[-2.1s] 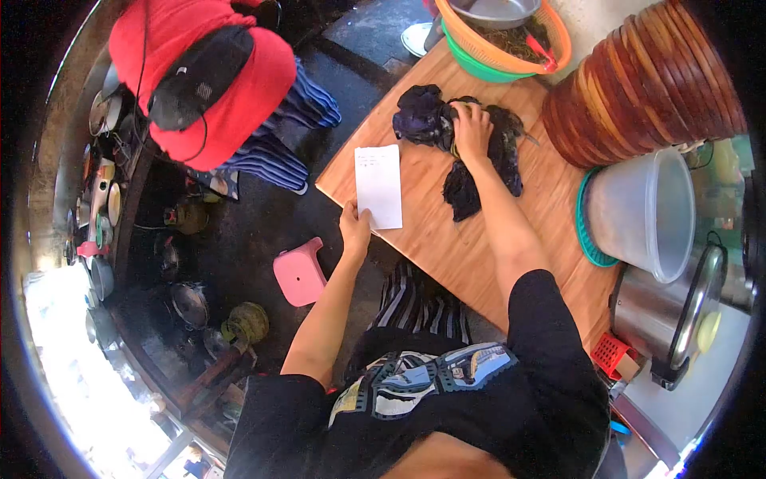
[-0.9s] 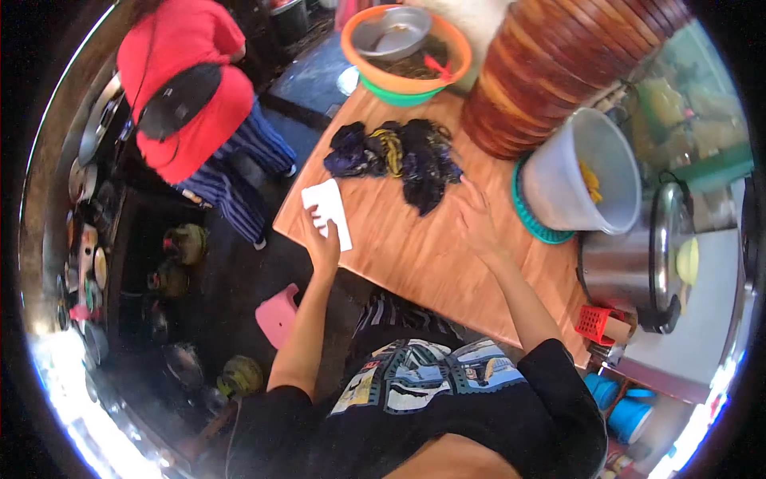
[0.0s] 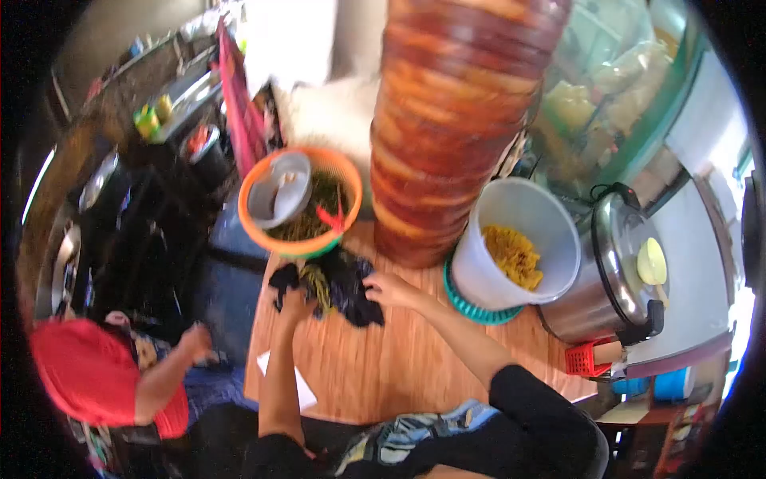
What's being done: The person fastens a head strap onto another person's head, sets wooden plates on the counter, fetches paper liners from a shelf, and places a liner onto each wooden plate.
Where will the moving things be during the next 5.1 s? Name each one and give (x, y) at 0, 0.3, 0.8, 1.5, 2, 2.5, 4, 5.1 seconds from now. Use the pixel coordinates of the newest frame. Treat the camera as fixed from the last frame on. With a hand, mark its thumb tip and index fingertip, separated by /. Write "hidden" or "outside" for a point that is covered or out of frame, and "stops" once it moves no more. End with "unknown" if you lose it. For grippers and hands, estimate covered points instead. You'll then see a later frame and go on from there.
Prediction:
dark patterned cloth: (327, 287) (349, 288) (349, 288) (349, 288) (349, 288) (349, 288) (349, 288) (318, 282)
round wooden plate with knots: hidden hidden outside outside (464, 147) (323, 346) (349, 345) (349, 347)
round wooden plate: hidden hidden outside outside (495, 41) (423, 318) (441, 353) (439, 356)
left hand: (314, 298)/(307, 278) (317, 38)/(329, 41) outside outside outside (328, 365)/(325, 333) (378, 391)/(387, 371) (336, 387)/(329, 380)
right hand: (369, 296)/(366, 285) (590, 96)/(576, 82) outside/(554, 1) outside (639, 93)/(611, 52) (517, 319)/(507, 292) (439, 401)/(425, 391) (367, 267)/(354, 262)

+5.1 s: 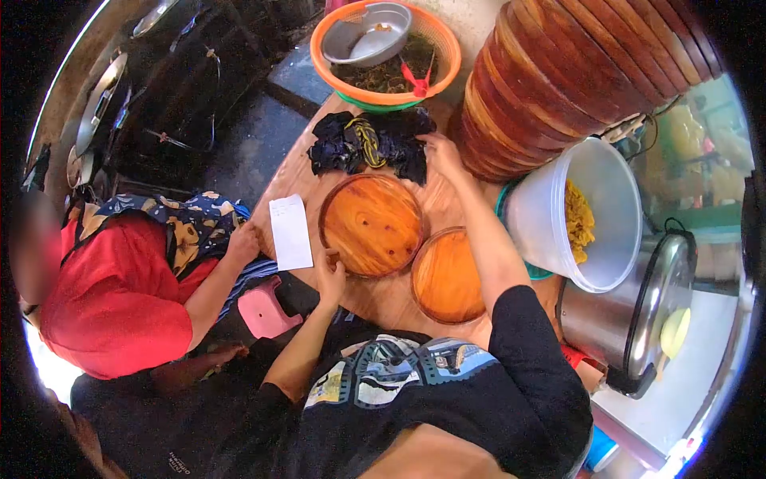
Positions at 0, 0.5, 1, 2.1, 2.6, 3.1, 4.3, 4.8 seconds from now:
small scissors: hidden hidden hidden hidden (470, 216) (521, 353) (536, 359) (536, 359)
left hand: (340, 261)/(337, 250) (334, 241)/(333, 232) (389, 135)/(392, 123) (350, 304)/(350, 296) (351, 293)/(350, 287) (363, 298)/(363, 292) (551, 90)/(562, 75) (505, 86)/(522, 69)
right hand: (429, 149)/(418, 138) (470, 192)/(465, 178) (726, 225)/(727, 200) (427, 146)/(439, 146) (471, 228)/(472, 226) (516, 361)/(517, 357) unknown

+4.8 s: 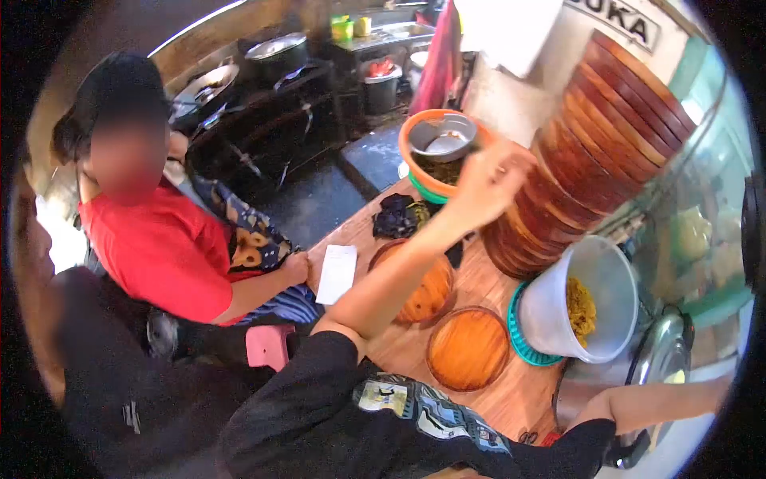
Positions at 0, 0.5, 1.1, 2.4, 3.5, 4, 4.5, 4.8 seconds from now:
round wooden plate: (468, 348) (468, 348) (468, 348) (468, 348) (490, 392) stops
round wooden plate: (646, 79) (646, 79) (654, 84) (387, 362) (407, 371) (408, 378) stops
left hand: (520, 167)/(529, 159) outside/(581, 14) (612, 15)/(604, 21) (362, 330)/(366, 327) (385, 341)/(386, 331) (570, 308)/(560, 305) (575, 313)/(571, 310) (546, 319)/(547, 313)

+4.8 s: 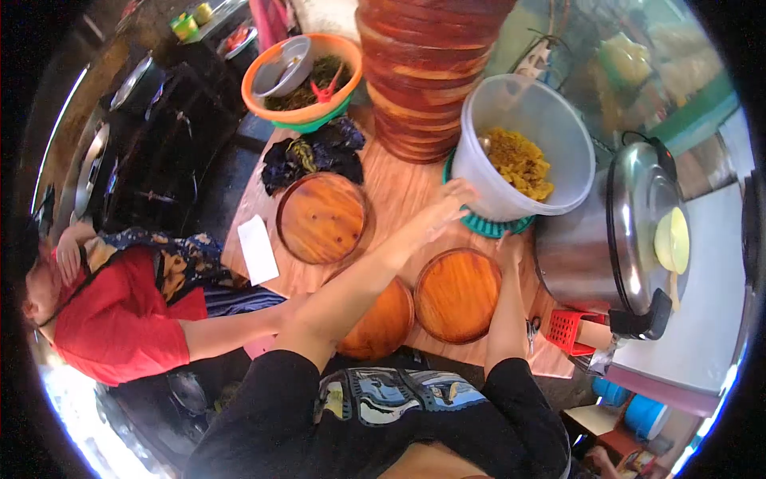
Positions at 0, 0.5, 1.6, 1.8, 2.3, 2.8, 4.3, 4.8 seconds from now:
dark patterned cloth: (312, 156) (312, 156) (379, 154) (422, 209) (531, 393) (552, 358) stops
round wooden plate with knots: (321, 218) (320, 219) (307, 217) (303, 202) (303, 189) stops
round wooden plate: (458, 296) (458, 296) (458, 296) (458, 296) (458, 296) (458, 296) (407, 224) (407, 225)
round wooden plate: (375, 319) (375, 319) (375, 319) (375, 319) (375, 319) (348, 296) (324, 285) (323, 281)
left hand: (464, 195)/(465, 188) (291, 239)/(273, 228) (282, 251)/(274, 243) (278, 236)/(272, 230) (316, 270)/(309, 259) (307, 277)/(306, 265) (281, 282)/(278, 275) (264, 283)/(262, 286)
right hand: (504, 230)/(501, 243) (414, 225)/(422, 213) (384, 158)/(396, 153) (440, 228)/(438, 219) (533, 413)/(533, 403) (546, 349)/(560, 368) (443, 255)/(449, 258) (410, 305)/(414, 302)

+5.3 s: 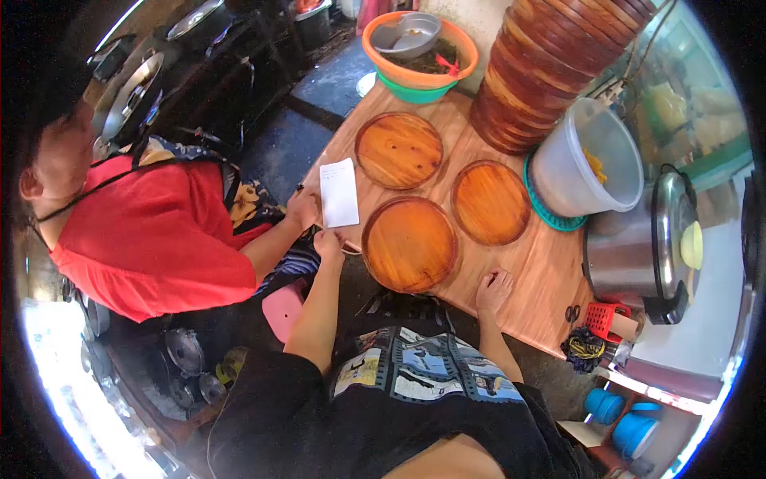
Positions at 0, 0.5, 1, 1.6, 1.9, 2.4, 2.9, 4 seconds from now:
left hand: (333, 229)/(333, 229) (375, 257)/(373, 257) (360, 253)/(358, 254) (384, 246)/(380, 238) (446, 244)/(444, 233) (432, 247)/(429, 242) (441, 235)/(437, 224) (522, 256)/(514, 244)

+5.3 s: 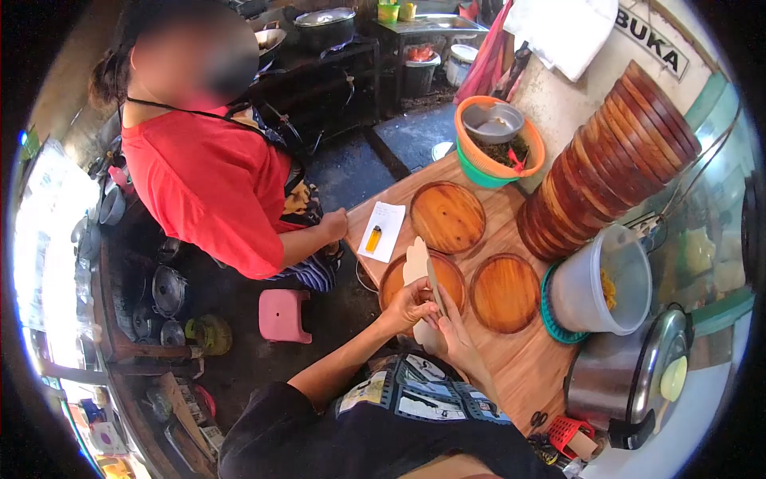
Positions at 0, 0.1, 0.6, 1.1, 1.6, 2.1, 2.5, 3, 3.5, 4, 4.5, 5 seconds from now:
scalloped brown paper liner: (418, 285) (424, 283) (442, 280) (444, 277) (447, 280) (451, 274) (465, 282) (432, 303) (427, 298) stops
scalloped brown paper liners: (433, 287) (440, 286) (460, 283) (461, 280) (463, 282) (470, 280) (489, 283) (517, 281) (513, 278) (503, 279) (500, 281) (494, 280)
left hand: (438, 304)/(439, 289) (443, 301)/(445, 285) (460, 292)/(457, 288) (461, 288)/(461, 293) (465, 295)/(466, 305) (470, 293)/(472, 298) (457, 291)/(461, 291) (392, 302)/(392, 292) stops
right hand: (442, 317)/(441, 288) (448, 314)/(447, 285) (465, 305)/(464, 278) (470, 301)/(460, 287) (471, 307)/(458, 295) (474, 303)/(468, 282) (496, 299)/(490, 289) (544, 303)/(543, 293) (541, 297)/(541, 287) (535, 296)/(530, 287) (531, 298)/(527, 288) (526, 295)/(523, 286)

